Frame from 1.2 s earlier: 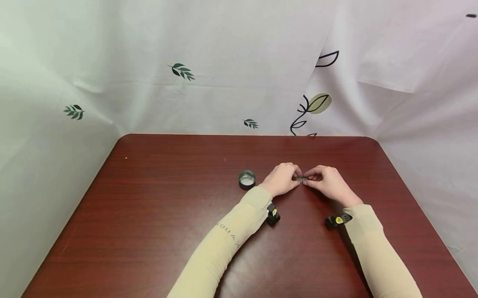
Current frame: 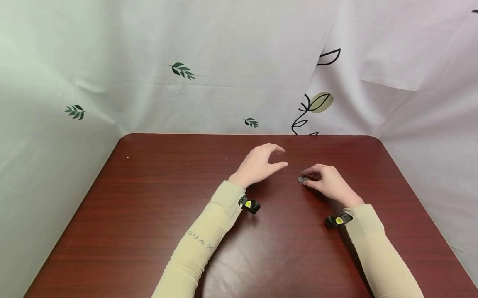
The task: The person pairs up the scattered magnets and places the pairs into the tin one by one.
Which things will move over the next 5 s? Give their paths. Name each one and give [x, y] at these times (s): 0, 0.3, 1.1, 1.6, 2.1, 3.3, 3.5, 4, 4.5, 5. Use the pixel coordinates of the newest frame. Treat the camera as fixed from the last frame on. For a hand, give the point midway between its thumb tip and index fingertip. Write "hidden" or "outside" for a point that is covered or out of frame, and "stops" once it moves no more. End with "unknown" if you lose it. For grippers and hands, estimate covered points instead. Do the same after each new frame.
dark gray disc magnet: [305, 180] [305, 180] [305, 179] [303, 179] [302, 179] [301, 179] [301, 179] [300, 177] [299, 176] [295, 175]
left hand: [284, 158] [276, 154] [258, 162] [251, 171] [250, 175] [250, 178] [249, 178] [248, 179] [252, 181] [256, 181]

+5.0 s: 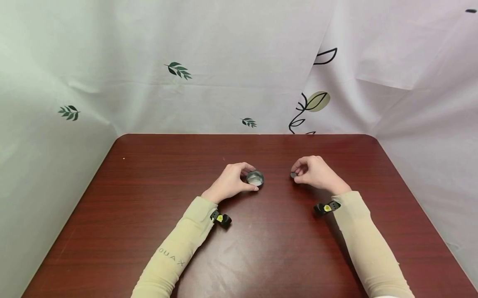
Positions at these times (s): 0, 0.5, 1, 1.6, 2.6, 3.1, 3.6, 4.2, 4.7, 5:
dark gray disc magnet: [293, 175] [289, 174] [286, 173] [281, 171] [271, 166] [267, 163] [262, 162] [258, 166] [256, 168] [256, 170]
right hand: [292, 177] [288, 176] [285, 175] [279, 173] [269, 169] [265, 165] [260, 165] [255, 167] [254, 170] [254, 173]

